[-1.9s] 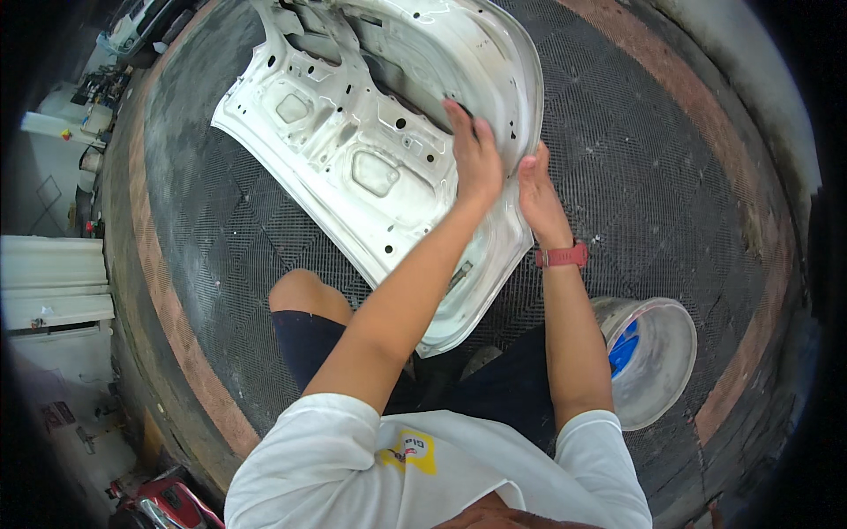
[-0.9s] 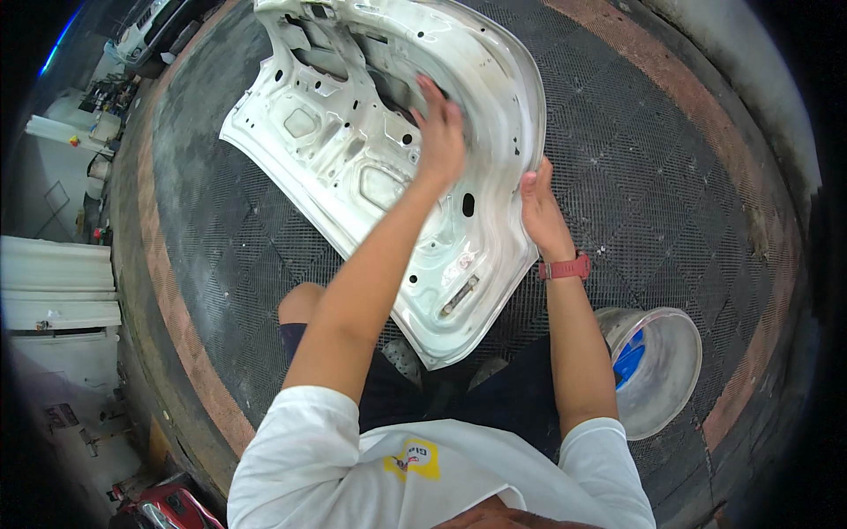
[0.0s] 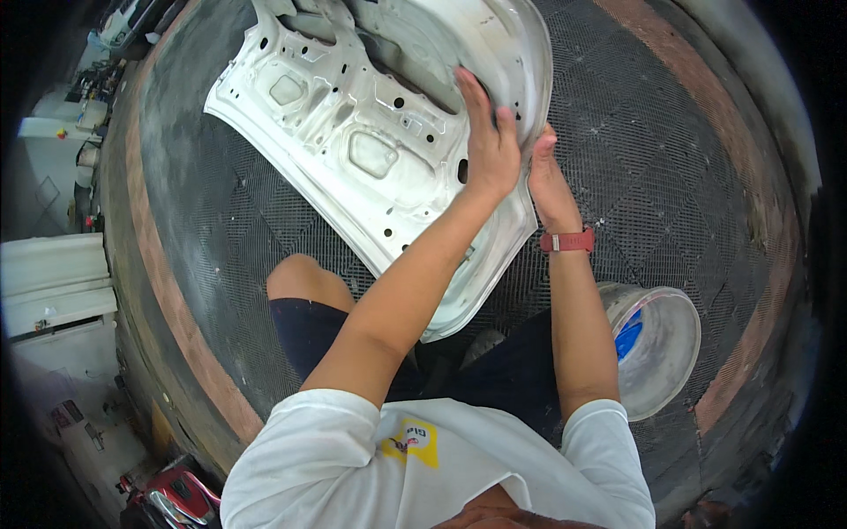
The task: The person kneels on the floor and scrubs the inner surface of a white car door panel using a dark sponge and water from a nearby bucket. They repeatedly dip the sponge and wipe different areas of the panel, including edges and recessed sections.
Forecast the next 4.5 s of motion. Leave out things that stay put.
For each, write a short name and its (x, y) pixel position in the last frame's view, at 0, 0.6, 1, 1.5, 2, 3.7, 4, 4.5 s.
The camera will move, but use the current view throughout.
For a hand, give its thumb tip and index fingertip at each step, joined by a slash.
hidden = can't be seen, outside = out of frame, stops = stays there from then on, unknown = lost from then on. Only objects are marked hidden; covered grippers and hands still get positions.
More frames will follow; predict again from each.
dark sponge: (472, 87) (463, 117) (466, 89) (475, 117) (427, 121) (445, 146) (411, 130) (407, 124)
left hand: (509, 107)/(464, 72) (467, 111)/(463, 113) (486, 97)/(458, 92) (503, 131)/(467, 104) (447, 137)/(433, 111) (455, 166)/(452, 136) (425, 150)/(417, 123) (414, 129)/(395, 107)

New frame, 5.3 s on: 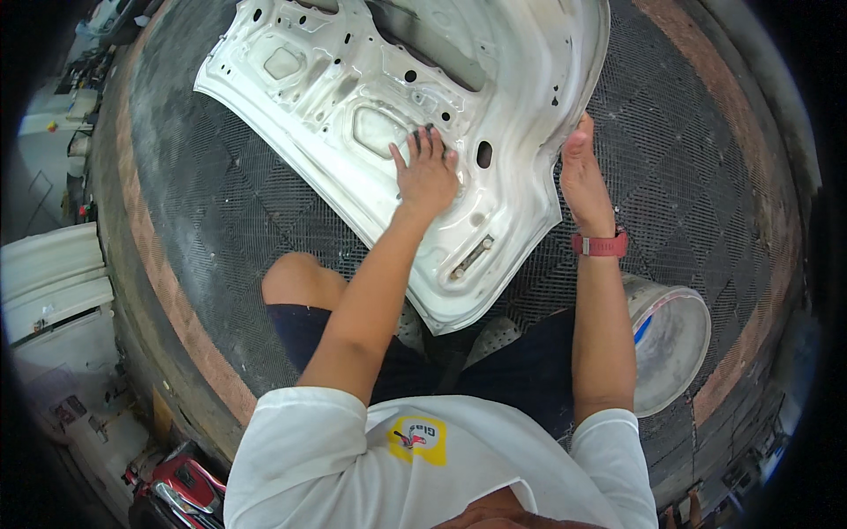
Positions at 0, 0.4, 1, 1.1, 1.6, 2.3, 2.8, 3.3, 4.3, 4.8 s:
white car body panel: (400, 95) (399, 95) (405, 99) (405, 101) (410, 101) (413, 97) (416, 97) (422, 96) (426, 99) (417, 94)
dark sponge: (426, 139) (400, 120) (427, 144) (440, 163) (382, 181) (392, 139) (415, 183) (484, 99) (530, 71) (506, 190)
left hand: (451, 154)/(430, 129) (424, 131)/(401, 108) (449, 161)/(433, 133) (456, 187)/(446, 156) (391, 199)/(384, 169) (398, 157)/(395, 132) (430, 200)/(415, 171) (494, 109)/(480, 96) (561, 125)/(536, 68) (491, 169)/(506, 160)
right hand: (579, 132)/(566, 102) (574, 130)/(567, 104) (572, 126)/(561, 105) (574, 127)/(561, 102) (570, 122)/(559, 101) (559, 122)/(564, 98) (553, 121)/(556, 102) (574, 120)/(551, 99) (626, 129)/(552, 95) (490, 193)/(553, 140)

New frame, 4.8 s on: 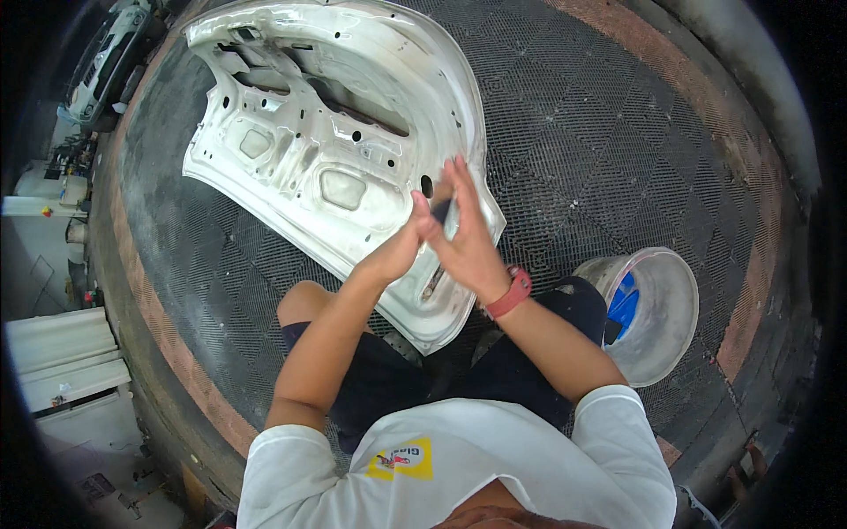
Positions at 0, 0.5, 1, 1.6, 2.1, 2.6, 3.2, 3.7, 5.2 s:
white car body panel: (349, 152) (338, 150) (341, 150) (347, 157) (349, 160) (355, 142) (350, 147) (328, 143) (328, 143)
dark sponge: (441, 209) (423, 71) (476, 188) (476, 201) (477, 242) (633, 260) (638, 382) (648, 355) (349, 499)
white plastic bucket: (639, 315) (639, 315) (639, 315) (639, 315) (639, 315) (639, 315) (652, 310) (634, 298) (357, 452)
left hand: (420, 195)/(444, 186) (401, 258)/(388, 207) (404, 270)/(394, 213) (405, 266)/(396, 211) (400, 266)/(392, 212) (401, 260)/(391, 211) (412, 251)/(397, 208) (384, 338)/(378, 295) (86, 297)/(98, 293)
right hand: (422, 214)/(466, 157) (424, 64)/(395, 22) (455, 203)/(478, 168) (485, 226)/(462, 191) (475, 278)/(470, 236) (632, 288)/(642, 248) (656, 368)/(648, 369) (654, 343)/(648, 344) (356, 506)/(365, 510)

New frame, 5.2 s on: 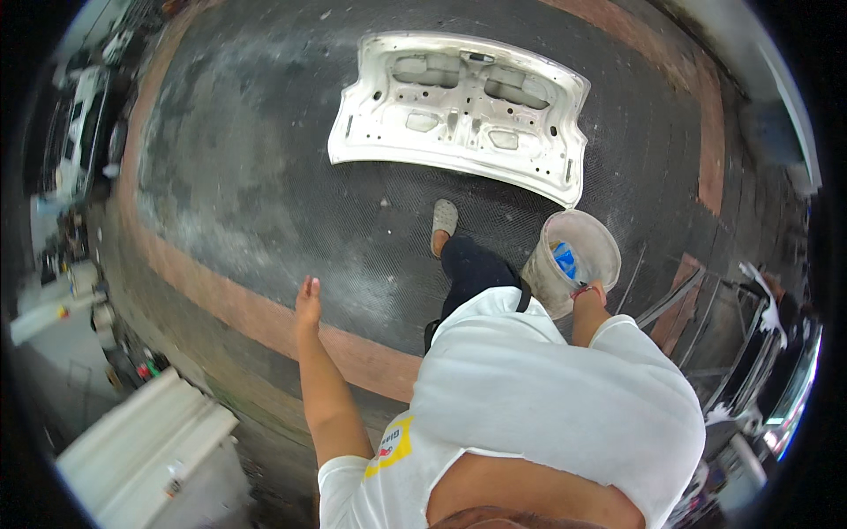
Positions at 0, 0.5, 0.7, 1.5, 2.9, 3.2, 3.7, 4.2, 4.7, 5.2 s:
dark sponge: (582, 290) (519, 296) (505, 284) (480, 269) (505, 243) (524, 152) (494, 51) (457, 45) (528, 63) (513, 54)
white plastic bucket: (573, 262) (528, 246) (519, 233) (487, 204) (476, 187) stops
left hand: (315, 278)/(308, 278) (296, 234)/(291, 233) (312, 207)/(314, 197) (324, 165)/(336, 163) (388, 45)/(378, 24) (428, 61)/(421, 37) (383, 39)/(370, 26) (374, 34)/(366, 32) stops
right hand: (591, 285)/(591, 292) (531, 291)/(527, 297) (518, 281)/(516, 293) (489, 256)/(494, 274) (518, 235)/(512, 235) (532, 140)/(535, 137) (491, 51)/(496, 36) (459, 54)/(456, 38) (528, 70)/(527, 52) (511, 57)/(528, 48)

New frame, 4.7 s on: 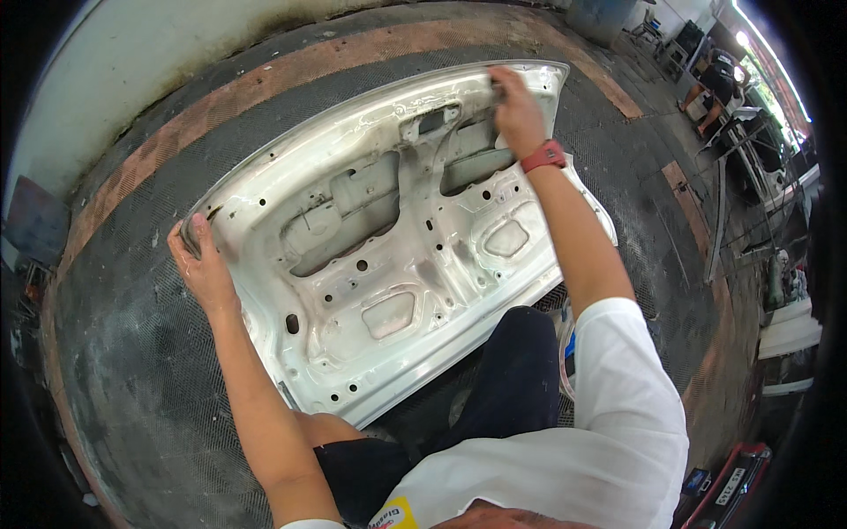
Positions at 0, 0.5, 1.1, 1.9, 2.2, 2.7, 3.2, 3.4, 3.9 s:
white car body panel: (404, 241) (401, 239) (402, 244) (392, 242) (392, 247) (398, 243) (396, 247) (388, 251) (362, 268)
dark sponge: (499, 89) (464, 93) (297, 146) (308, 151) (439, 101) (494, 93) (408, 119) (443, 109) (327, 156)
right hand: (504, 102)/(487, 72) (464, 99)/(481, 66) (322, 184)/(287, 143) (328, 179)/(311, 142) (425, 116)/(414, 86) (489, 98)/(491, 74) (422, 135)/(421, 95) (428, 134)/(433, 89) (320, 191)/(312, 140)

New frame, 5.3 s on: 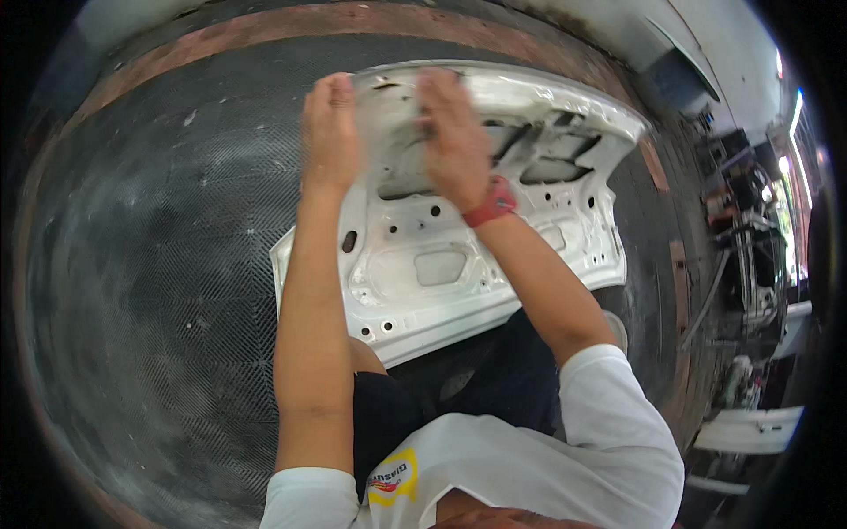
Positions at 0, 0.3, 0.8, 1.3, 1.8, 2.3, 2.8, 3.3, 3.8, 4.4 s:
white car body panel: (470, 205) (486, 198) (496, 194) (498, 196) (493, 199) (496, 199) (492, 198) (493, 196) (495, 200) (475, 206)
dark sponge: (435, 95) (562, 102) (581, 114) (584, 114) (496, 98) (545, 107) (558, 100) (580, 110) (543, 123) (591, 256)
left hand: (335, 82)/(345, 84) (339, 74)/(343, 76) (332, 82)/(323, 80) (322, 81)/(319, 79) (327, 82)/(321, 78) (333, 78)/(325, 75) (329, 81)/(322, 75) (336, 81)/(317, 78) (336, 79)/(322, 76) (317, 79)/(295, 72)
right hand: (406, 125)/(388, 85) (543, 104)/(563, 78) (565, 112)/(585, 101) (568, 103)/(588, 106) (467, 117)/(505, 85) (518, 98)/(556, 97) (539, 100)/(567, 93) (564, 102)/(590, 103) (513, 109)/(544, 110) (604, 259)/(603, 239)

